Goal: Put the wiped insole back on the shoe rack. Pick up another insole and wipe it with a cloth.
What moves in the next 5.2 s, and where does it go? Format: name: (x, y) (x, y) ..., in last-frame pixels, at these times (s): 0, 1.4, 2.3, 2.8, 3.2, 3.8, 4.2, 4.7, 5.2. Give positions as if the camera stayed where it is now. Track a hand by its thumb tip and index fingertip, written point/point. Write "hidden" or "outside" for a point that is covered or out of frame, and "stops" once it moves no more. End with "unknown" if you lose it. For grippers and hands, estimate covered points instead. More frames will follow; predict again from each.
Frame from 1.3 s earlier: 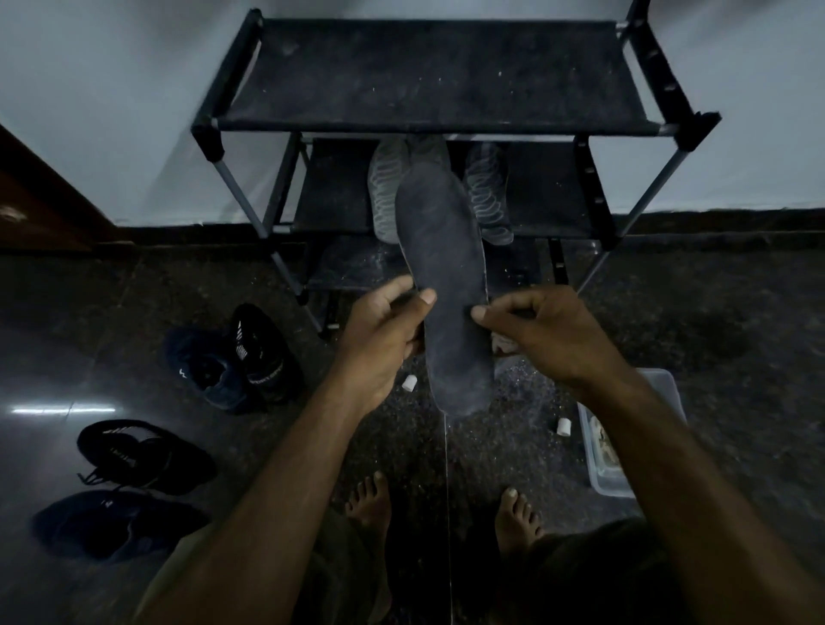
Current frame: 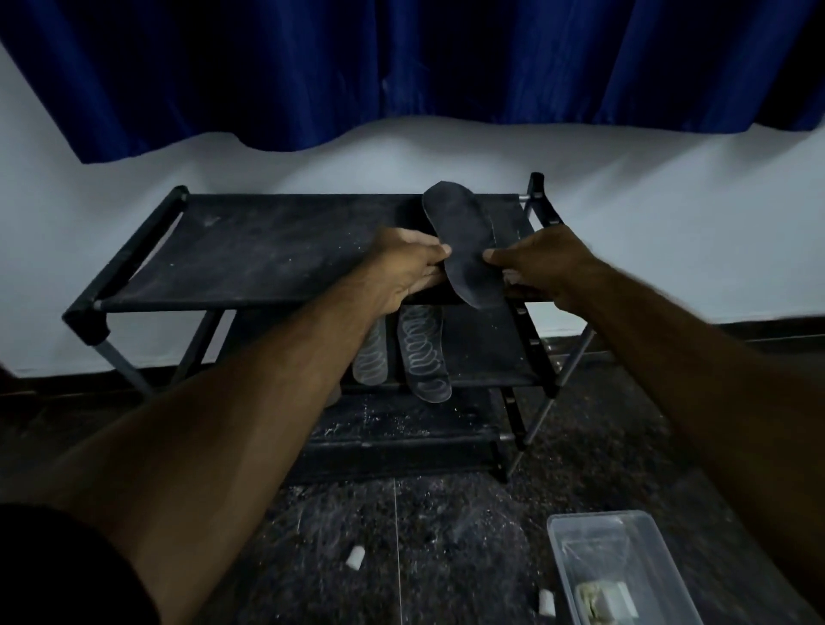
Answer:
dark insole with chalk loops: (423, 348) (423, 348) (423, 348) (363, 450) (305, 495) (302, 604) (340, 584) (361, 601) (373, 607)
small white cloth: (512, 277) (502, 364) (446, 422) (423, 586) (394, 624) (316, 490) (336, 472) (379, 444) (392, 437)
left hand: (451, 250)/(446, 247) (389, 299)/(388, 294) (390, 394)/(406, 411) (303, 387)/(386, 398) (222, 419)/(324, 419) (252, 497)/(316, 511) (281, 489)/(358, 483) (317, 495)/(380, 508) (338, 500)/(399, 506)
right hand: (481, 253)/(494, 268) (497, 331)/(494, 360) (445, 398)/(441, 426) (410, 529)/(413, 587) (382, 563)/(381, 614) (316, 483)/(320, 464) (335, 471)/(338, 456) (383, 446)/(381, 434) (396, 440)/(393, 427)

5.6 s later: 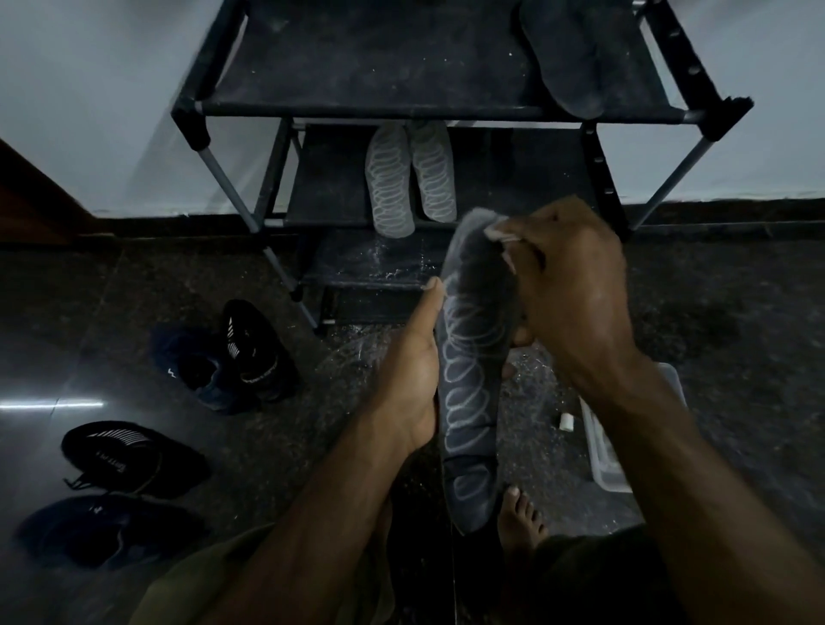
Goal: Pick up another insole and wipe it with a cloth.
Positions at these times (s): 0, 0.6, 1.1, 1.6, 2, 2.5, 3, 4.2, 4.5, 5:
dark insole with chalk loops: (472, 361) (474, 364) (469, 364) (466, 360) (459, 357) (456, 351) (462, 355) (484, 383) (479, 384) (478, 386)
small white cloth: (499, 232) (484, 229) (467, 235) (465, 241) (446, 266) (453, 273) (480, 253) (491, 235) (473, 241) (489, 234)
left hand: (462, 274)/(498, 293) (455, 282)/(508, 296) (457, 281)/(502, 293) (453, 281)/(492, 288) (436, 272)/(481, 284) (427, 271)/(485, 285) (431, 273)/(481, 287) (473, 318)/(486, 270) (471, 319)/(478, 263) (472, 324)/(482, 261)
right hand: (511, 236)/(496, 223) (491, 229)/(488, 228) (477, 239)/(468, 226) (477, 245)/(462, 231) (453, 265)/(439, 255) (462, 275)/(444, 269) (479, 255)/(468, 244) (496, 236)/(487, 223) (481, 244)/(472, 238) (499, 241)/(488, 233)

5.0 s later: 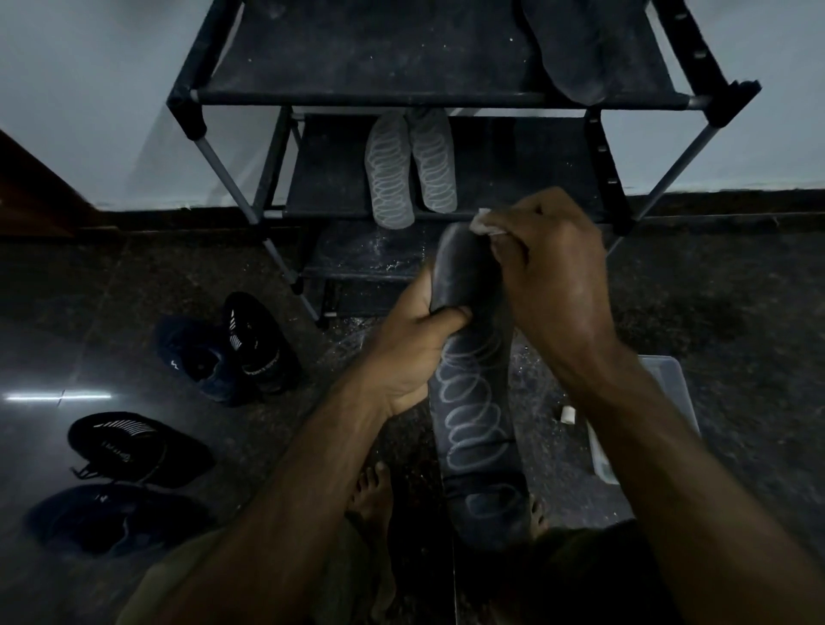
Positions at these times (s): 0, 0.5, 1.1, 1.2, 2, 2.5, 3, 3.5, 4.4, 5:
dark insole with chalk loops: (474, 376) (467, 376) (456, 374) (457, 376) (455, 374) (455, 379) (465, 356) (439, 332) (453, 340) (468, 356)
small white cloth: (486, 223) (460, 237) (419, 265) (433, 255) (494, 237) (493, 243) (515, 225) (454, 246) (439, 259) (465, 240)
left hand: (469, 314)/(479, 251) (465, 316)/(477, 249) (455, 310)/(478, 280) (458, 311)/(476, 267) (454, 306)/(461, 248) (434, 267)/(462, 255) (440, 264)/(493, 272) (393, 242)/(451, 255) (407, 249)/(464, 263) (418, 251)/(477, 269)
right hand: (496, 230)/(485, 222) (484, 250)/(462, 248) (426, 273)/(421, 267) (437, 250)/(438, 251) (497, 238)/(490, 217) (478, 249)/(479, 230) (501, 223)/(506, 218) (448, 245)/(449, 234) (444, 251)/(434, 250) (466, 241)/(460, 225)

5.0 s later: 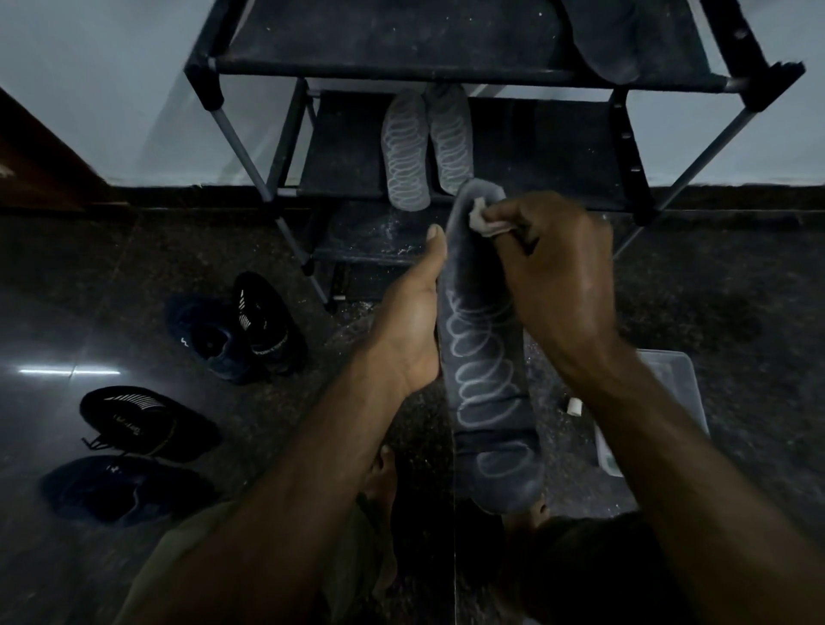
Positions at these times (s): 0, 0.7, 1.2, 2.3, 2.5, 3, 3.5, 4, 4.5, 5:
dark insole with chalk loops: (485, 340) (465, 332) (462, 332) (466, 333) (461, 325) (484, 331) (491, 340) (497, 348) stops
small white cloth: (487, 220) (426, 258) (432, 261) (465, 245) (510, 215) (447, 235) (471, 223) (504, 210) (489, 221) (459, 237)
left hand: (438, 231)/(497, 252) (409, 219)/(476, 236) (402, 213)/(474, 231) (410, 214)/(484, 225) (455, 226)/(493, 226) (478, 272)/(497, 243) (484, 278)/(505, 242) (490, 288)/(509, 252) (492, 288)/(514, 249) (495, 292)/(518, 260)
right hand: (489, 222)/(483, 205) (440, 255)/(423, 242) (439, 255)/(448, 232) (461, 236)/(493, 237) (501, 210)/(530, 198) (454, 227)/(471, 223) (474, 212)/(498, 215) (504, 207)/(529, 206) (491, 214)/(515, 219) (481, 241)/(492, 234)

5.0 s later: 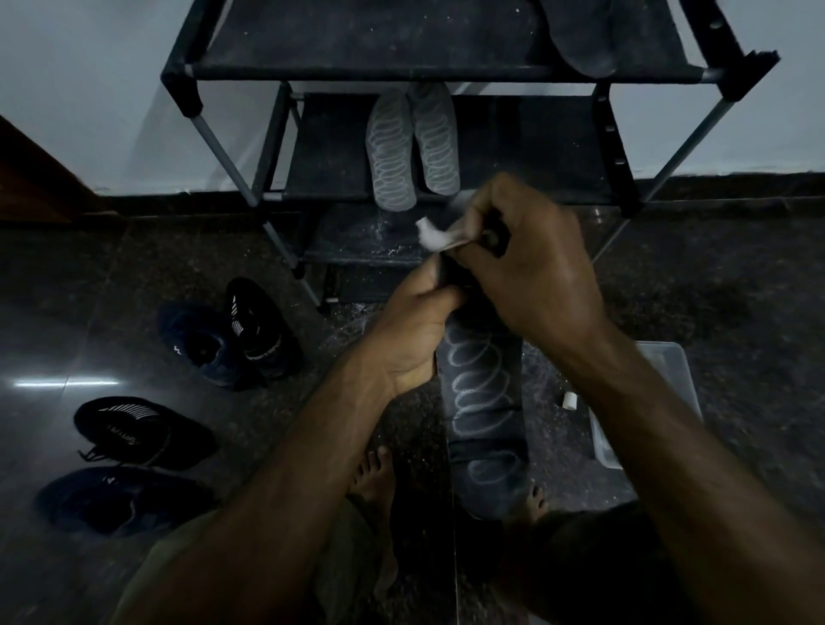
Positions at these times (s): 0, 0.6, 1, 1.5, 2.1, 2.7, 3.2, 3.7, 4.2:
dark insole with chalk loops: (482, 350) (483, 358) (484, 361) (485, 363) (482, 355) (450, 330) (447, 322) (467, 285) (448, 267)
small white cloth: (440, 236) (449, 237) (459, 234) (491, 215) (479, 212) (489, 220) (490, 218) (525, 191) (474, 216)
left hand: (479, 290)/(499, 257) (488, 303)/(508, 261) (490, 305)/(509, 259) (490, 304)/(509, 250) (483, 300)/(500, 239) (440, 245)/(456, 227) (427, 231)/(456, 228) (445, 246)/(475, 243) (410, 225)/(448, 235)
right hand: (462, 239)/(471, 232) (475, 243)/(480, 236) (488, 238)/(492, 235) (515, 219)/(523, 219) (501, 216)/(517, 217) (485, 221)/(526, 222) (485, 225)/(522, 221) (521, 193)/(558, 194) (493, 221)/(502, 225)

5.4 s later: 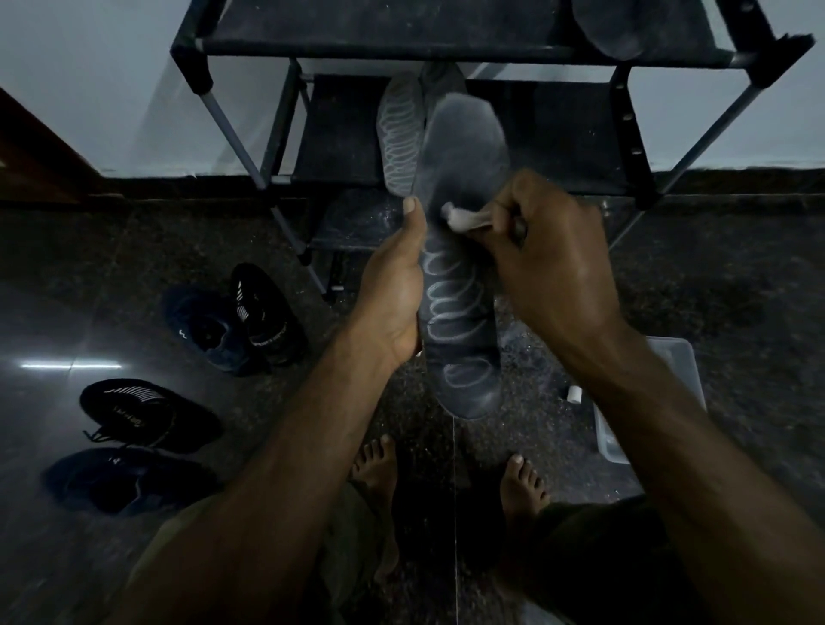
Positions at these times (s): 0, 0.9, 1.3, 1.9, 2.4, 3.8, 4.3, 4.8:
dark insole with chalk loops: (460, 255) (464, 263) (462, 268) (469, 277) (467, 273) (460, 228) (459, 228) (448, 229)
small white cloth: (464, 218) (451, 223) (427, 241) (456, 212) (455, 211) (491, 190) (478, 210) (436, 250)
left hand: (414, 203)/(465, 226) (421, 207)/(480, 220) (414, 196)/(480, 213) (393, 195)/(507, 222) (387, 191)/(498, 213) (440, 214)/(468, 210) (427, 209)/(461, 211) (411, 201)/(462, 217)
right hand: (493, 222)/(505, 233) (486, 229)/(487, 240) (453, 235)/(466, 244) (466, 223)/(492, 230) (475, 213)/(490, 224) (494, 204)/(516, 199) (493, 215)/(506, 212) (463, 251)/(475, 254)

